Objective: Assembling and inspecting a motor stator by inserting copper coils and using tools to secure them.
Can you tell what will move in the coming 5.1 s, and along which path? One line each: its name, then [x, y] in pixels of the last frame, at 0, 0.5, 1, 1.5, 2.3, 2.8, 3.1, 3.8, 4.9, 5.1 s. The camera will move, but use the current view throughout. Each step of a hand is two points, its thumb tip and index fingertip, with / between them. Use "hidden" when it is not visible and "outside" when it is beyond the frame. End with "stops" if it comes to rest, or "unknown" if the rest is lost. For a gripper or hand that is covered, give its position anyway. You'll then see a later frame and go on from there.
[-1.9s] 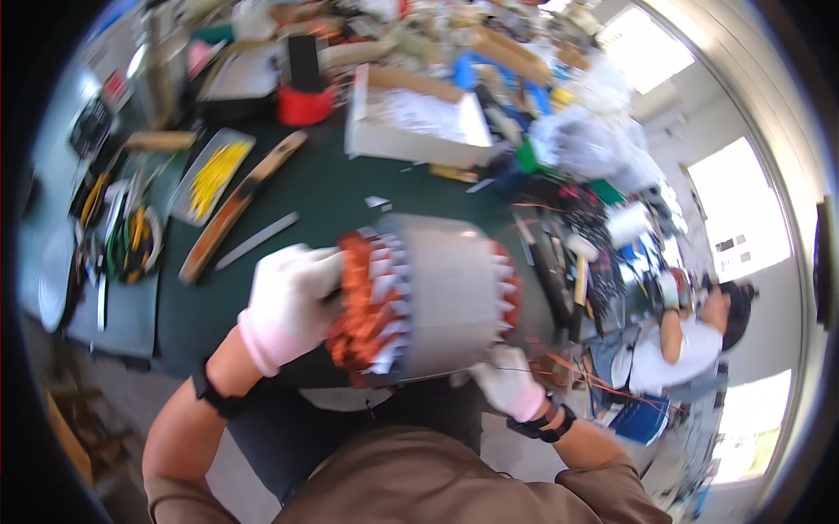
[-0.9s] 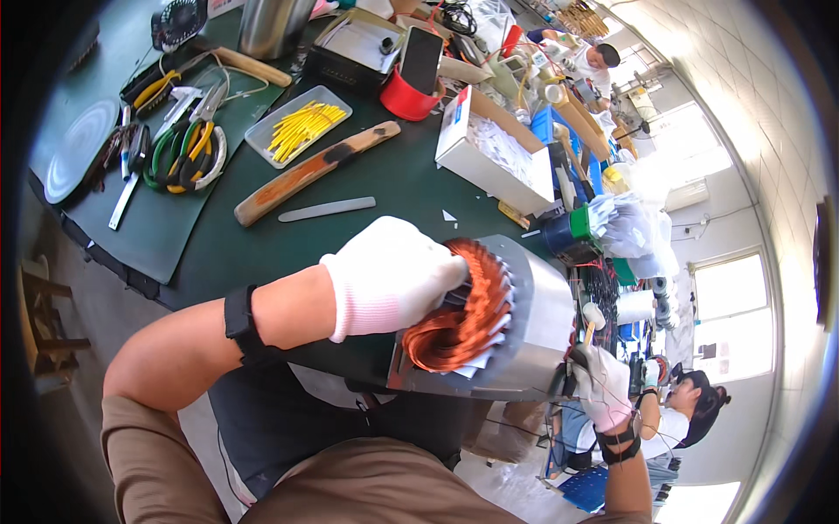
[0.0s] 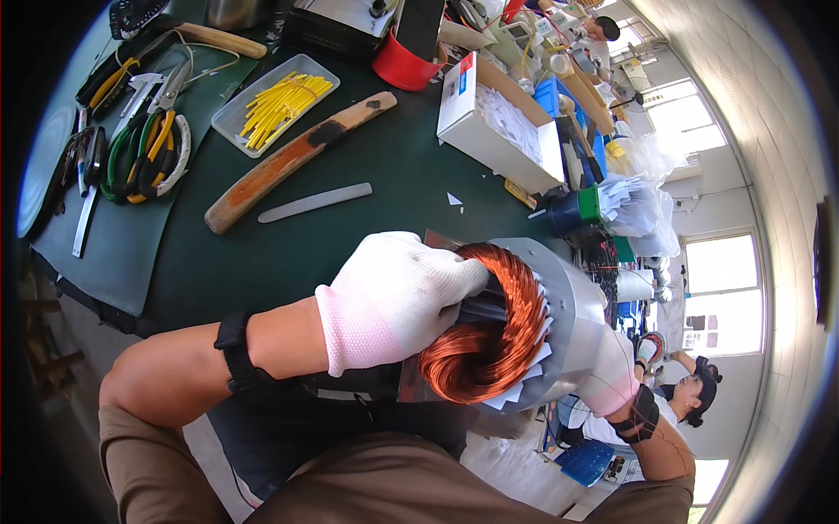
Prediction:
left hand: [448, 306]/[460, 293] [443, 307]/[447, 297] [444, 302]/[450, 291] [447, 302]/[446, 293] [446, 286]/[460, 244] [453, 291]/[460, 254] [452, 287]/[463, 257] [458, 292]/[472, 257] [453, 287]/[468, 259] [452, 286]/[466, 258]
right hand: [561, 361]/[570, 332] [566, 358]/[570, 335] [578, 359]/[584, 343] [582, 364]/[588, 348] [580, 360]/[587, 348] [583, 363]/[590, 350] [561, 356]/[561, 333] [556, 363]/[559, 335] [578, 361]/[583, 346] [591, 358]/[596, 348]

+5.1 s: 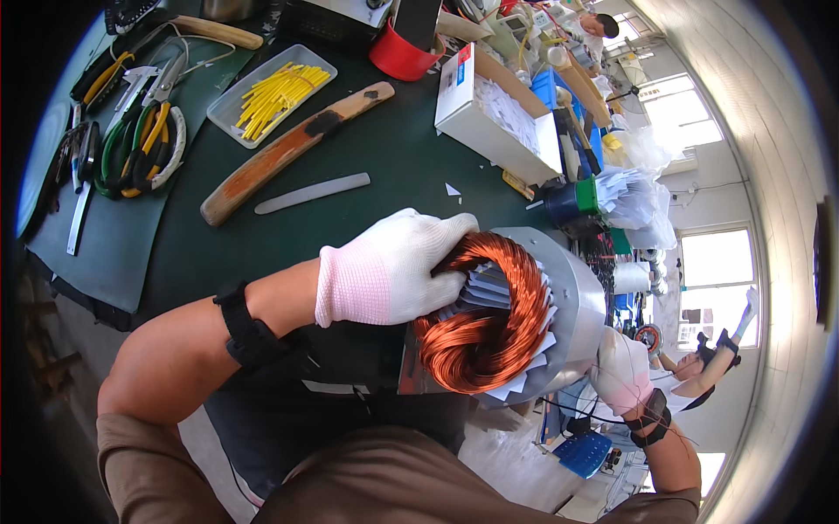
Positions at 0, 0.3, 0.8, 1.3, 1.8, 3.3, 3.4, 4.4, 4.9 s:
motor stator with copper coils: [511, 314] [512, 315] [508, 317] [493, 314] [426, 289] hidden hidden [180, 246] [145, 275]
long metal scissors: hidden hidden hidden [576, 289] [576, 289] [569, 296] [568, 296] [516, 281] [521, 320]
left hand: [454, 277]/[468, 248] [453, 278]/[466, 251] [451, 276]/[464, 245] [438, 272]/[450, 251] unknown
right hand: [590, 350]/[595, 340] [578, 351]/[581, 331] [576, 352]/[578, 337] [569, 335]/[579, 313] [481, 279]/[475, 262] [569, 328]/[572, 328] [569, 328]/[572, 328] [531, 330]/[526, 316] [535, 343]/[535, 324]

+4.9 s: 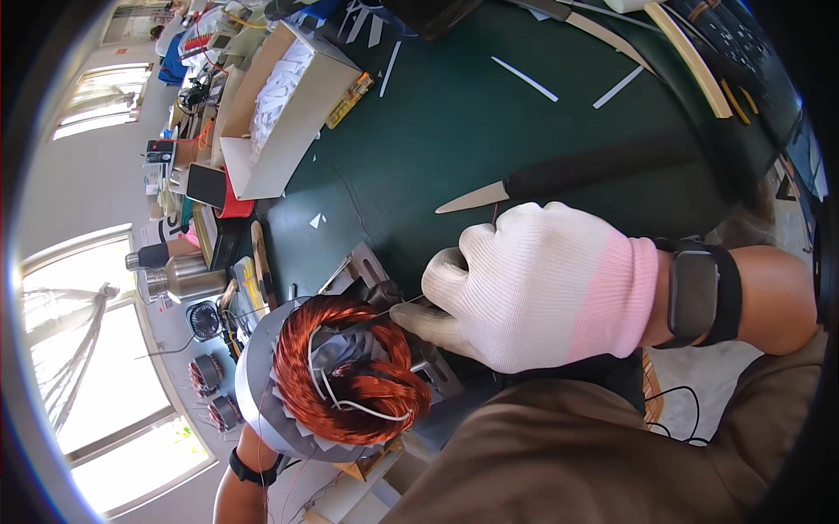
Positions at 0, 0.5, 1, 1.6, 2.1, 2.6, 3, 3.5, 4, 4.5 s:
motor stator with copper coils: [330, 377] [328, 414] [359, 341] [376, 291] [368, 285] [368, 287] [368, 319] [356, 349] [349, 358] [345, 358]
long metal scissors: [404, 305] [340, 350] [430, 95] [530, 135] [544, 68] stops
white mallet with wooden handle: [666, 29] [666, 29] [666, 29] [666, 29] [664, 12] outside stops
black-handled metal rod tool: [757, 64] [757, 64] [757, 64] [757, 64] [757, 64] [757, 64] [684, 117] [390, 308] hidden hidden
left hand: [318, 411]/[312, 397] [325, 429]/[319, 415] [343, 388]/[333, 374] [335, 367]/[325, 350] [329, 362]/[319, 347] [327, 362]/[321, 351] [315, 343]/[299, 316] [331, 338]/[320, 303] [340, 336]/[332, 301] [335, 339]/[324, 305]
right hand: [466, 309]/[420, 299] [355, 361]/[372, 327] [509, 85]/[447, 88] [566, 164]/[576, 134] [669, 78]/[689, 59] [697, 49]/[698, 49] [700, 127]/[722, 113] [571, 236]/[559, 228] [559, 227]/[527, 198] [563, 263]/[529, 244]

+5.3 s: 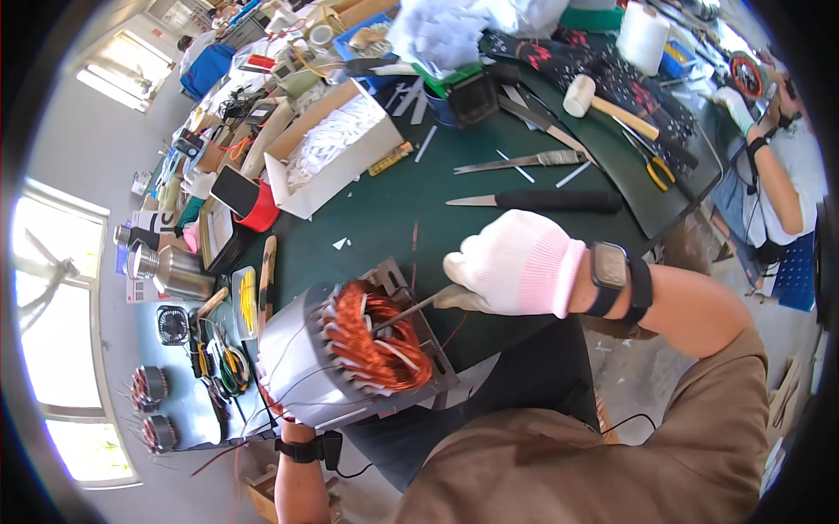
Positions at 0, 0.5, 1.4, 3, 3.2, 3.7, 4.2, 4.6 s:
black-handled metal rod tool: [426, 303] [441, 303] hidden hidden hidden hidden [453, 309] [453, 309]
left hand: [348, 394]/[336, 342] [321, 403]/[314, 360] [353, 343]/[344, 305] [350, 341]/[343, 302] [352, 341]/[342, 302] [347, 342]/[338, 305] [247, 318]/[242, 318] [246, 306]/[239, 306]
right hand: [469, 287]/[481, 274] [485, 279]/[496, 270] [527, 284]/[512, 258] [504, 266]/[493, 250] [528, 278]/[514, 258] [479, 292]/[461, 272] [488, 375]/[506, 361] [498, 379]/[513, 365]

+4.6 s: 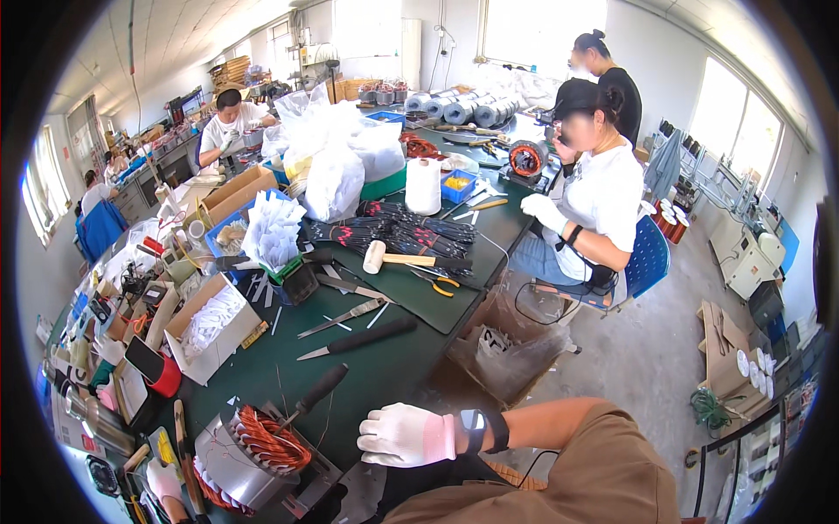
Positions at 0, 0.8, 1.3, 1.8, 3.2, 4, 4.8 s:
motor stator with copper coils: [246, 458] [246, 458] [246, 458] [246, 458] [246, 458] [253, 453] [277, 442]
black-handled metal rod tool: [309, 398] [309, 398] [309, 398] hidden [332, 376] hidden hidden
yellow slot wedge: hidden [272, 504] [229, 516] [235, 474] hidden hidden [233, 468]
flat grey plastic stick: [206, 474] [206, 474] [206, 474] [206, 474] [206, 474] [217, 471] [243, 470]
left hand: [166, 464]/[160, 464] [253, 515]/[249, 508] outside [245, 482]/[240, 482] [239, 467]/[235, 456] [210, 485]/[214, 484] [235, 489]/[231, 483]
right hand: [368, 459]/[376, 447] [299, 504]/[307, 491] [336, 442]/[324, 437] [354, 365]/[360, 358] [331, 375]/[361, 357] [235, 387]/[230, 382] [249, 365]/[252, 362]

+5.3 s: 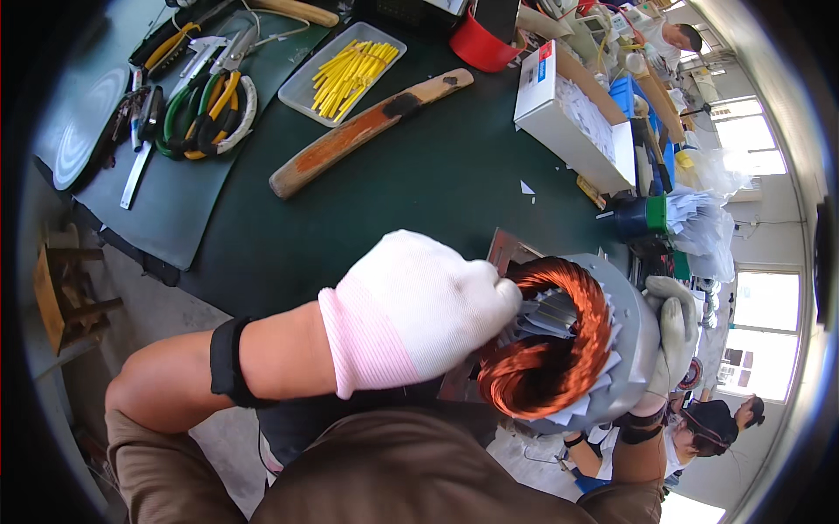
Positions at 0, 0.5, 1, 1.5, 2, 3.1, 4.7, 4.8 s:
motor stator with copper coils: [566, 343] [541, 317] [476, 271] [479, 272] [488, 274] [580, 342] stops
flat grey plastic stick: [423, 243] [374, 211] stops
white insulation paper piece: hidden hidden hidden hidden hidden [736, 264] [489, 451] [499, 447]
left hand: [477, 322]/[485, 300] [483, 241]/[496, 228] [413, 271]/[440, 239] [410, 277]/[438, 255] [403, 245]/[430, 227] [362, 257]/[382, 229] [471, 448]/[485, 438] [483, 445]/[490, 433]
right hand: [676, 305]/[660, 289] [617, 312]/[611, 296] [539, 308]/[524, 307] [530, 299]/[514, 295] [552, 298]/[564, 280] [723, 274]/[727, 270] [488, 463]/[508, 455] [499, 464]/[517, 456]

